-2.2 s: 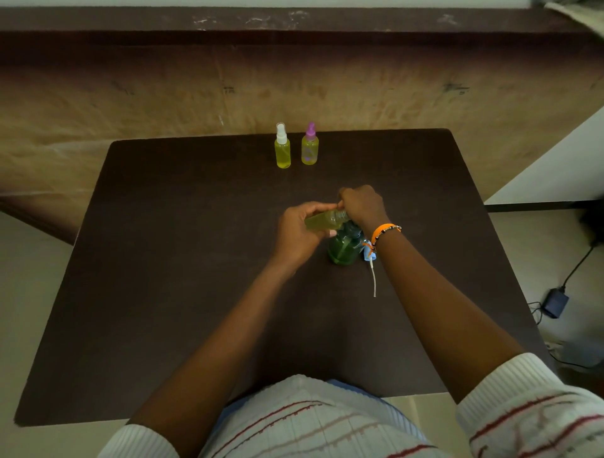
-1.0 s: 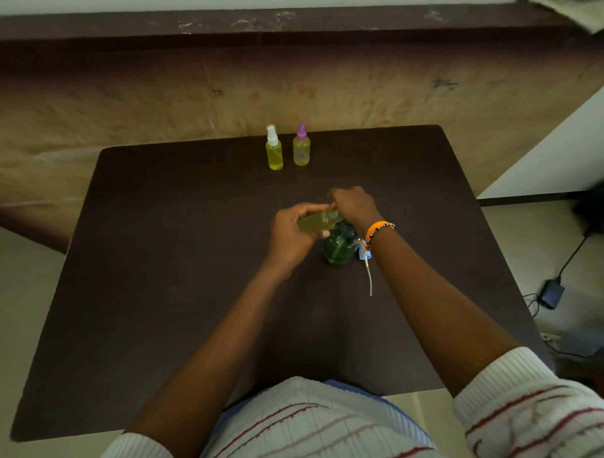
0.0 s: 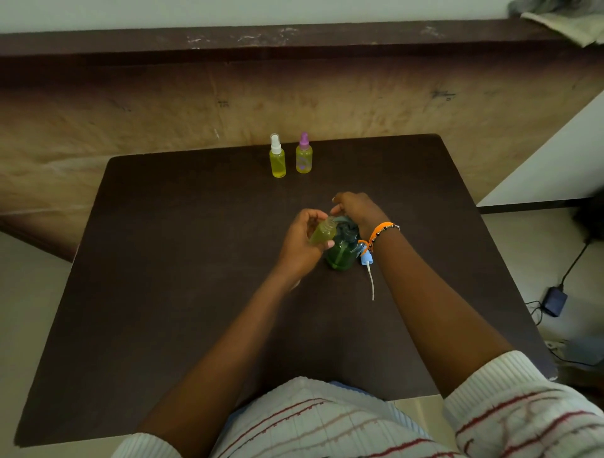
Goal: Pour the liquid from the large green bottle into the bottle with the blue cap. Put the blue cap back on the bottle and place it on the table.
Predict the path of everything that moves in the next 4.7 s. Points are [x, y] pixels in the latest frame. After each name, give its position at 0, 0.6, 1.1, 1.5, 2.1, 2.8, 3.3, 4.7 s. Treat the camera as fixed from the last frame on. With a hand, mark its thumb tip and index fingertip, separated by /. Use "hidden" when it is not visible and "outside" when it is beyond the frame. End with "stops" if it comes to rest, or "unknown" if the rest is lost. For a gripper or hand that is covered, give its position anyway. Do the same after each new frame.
blue spray cap with tube: [366, 258] [366, 258] [366, 258] [366, 258] [366, 258] [366, 258] [366, 258] [390, 158]
left hand: [334, 244]/[328, 219] [337, 243]/[322, 210] [338, 244]/[323, 212] [339, 243]/[324, 212] [340, 244]/[324, 213] [340, 245]/[326, 213] [336, 243]/[324, 213] [338, 235]/[320, 205]
right hand: [332, 200]/[328, 214] [342, 203]/[341, 208] [339, 202]/[342, 209] [343, 203]/[349, 208] [338, 202]/[336, 209] [338, 201]/[335, 211] [361, 180]/[341, 198] [384, 158]/[384, 143]

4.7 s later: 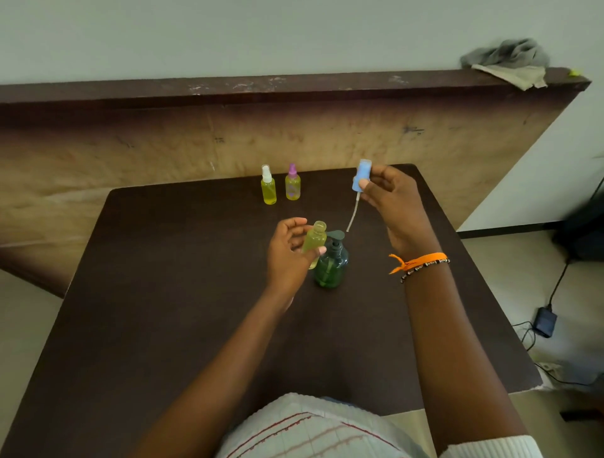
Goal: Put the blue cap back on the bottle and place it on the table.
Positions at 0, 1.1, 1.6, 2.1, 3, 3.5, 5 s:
small clear bottle of yellow liquid: [314, 244] [319, 229] [322, 227] [320, 230] [319, 227] [318, 226] [318, 233]
blue spray cap with tube: [361, 178] [325, 195] [328, 198] [327, 200] [326, 198] [323, 197] [319, 198]
left hand: [324, 250]/[306, 223] [327, 235]/[310, 207] [329, 235]/[310, 203] [329, 236]/[309, 203] [329, 232]/[309, 199] [327, 231]/[310, 199] [322, 231]/[297, 199]
right hand: [360, 181]/[360, 168] [329, 201]/[323, 186] [319, 209]/[326, 191] [319, 221]/[321, 183] [312, 218]/[315, 181] [316, 214]/[317, 175] [307, 203]/[306, 197]

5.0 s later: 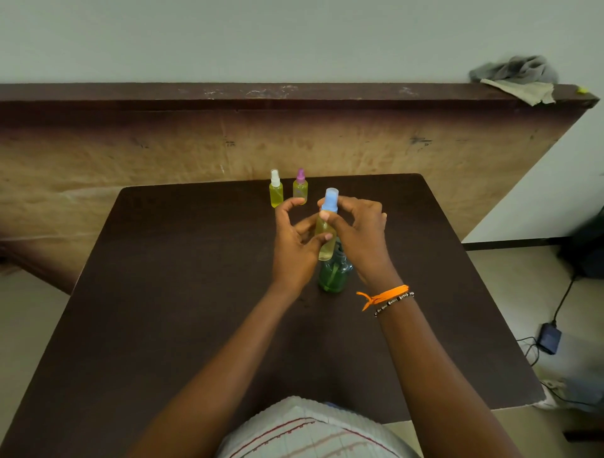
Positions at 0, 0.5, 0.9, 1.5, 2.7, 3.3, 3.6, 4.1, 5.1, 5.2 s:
small clear bottle of yellow liquid: [326, 236] [314, 238] [306, 227] [313, 225] [268, 201] [251, 192] [251, 197] stops
blue spray cap with tube: [330, 201] [322, 208] [314, 194] [315, 196] [269, 172] [249, 175] [250, 180] stops
left hand: [329, 235]/[307, 202] [325, 237]/[303, 206] [316, 239]/[309, 218] [323, 239]/[316, 220] [271, 245]/[272, 236] [243, 232]/[243, 222] [242, 231]/[241, 224] [243, 232]/[244, 223] [304, 261]/[308, 255] [303, 262]/[309, 255]
right hand: [317, 207]/[315, 201] [309, 224]/[309, 209] [300, 212]/[304, 194] [316, 194]/[311, 181] [263, 193]/[268, 175] [250, 189]/[253, 175] [252, 192]/[252, 180] [252, 197]/[259, 176] [326, 287]/[350, 256] [322, 284]/[346, 254]

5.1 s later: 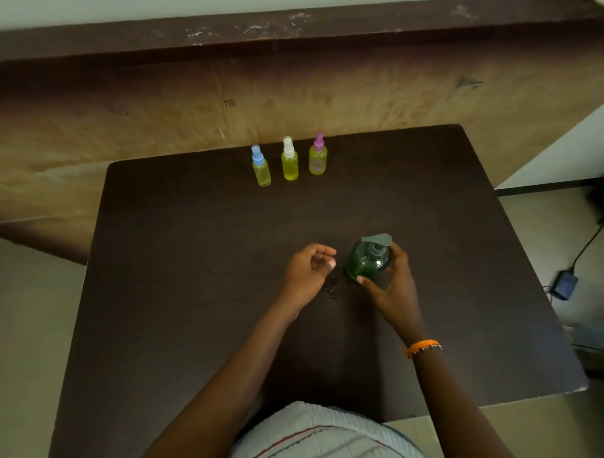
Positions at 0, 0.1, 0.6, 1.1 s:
large green pump bottle: [368, 259] [369, 260] [357, 204] [348, 186]
left hand: [332, 259]/[337, 251] [332, 259]/[338, 251] [319, 230]/[322, 220] [304, 214]/[308, 200]
right hand: [357, 282]/[382, 244] [352, 278]/[378, 242] [337, 222]/[363, 189] [331, 202]/[358, 176]

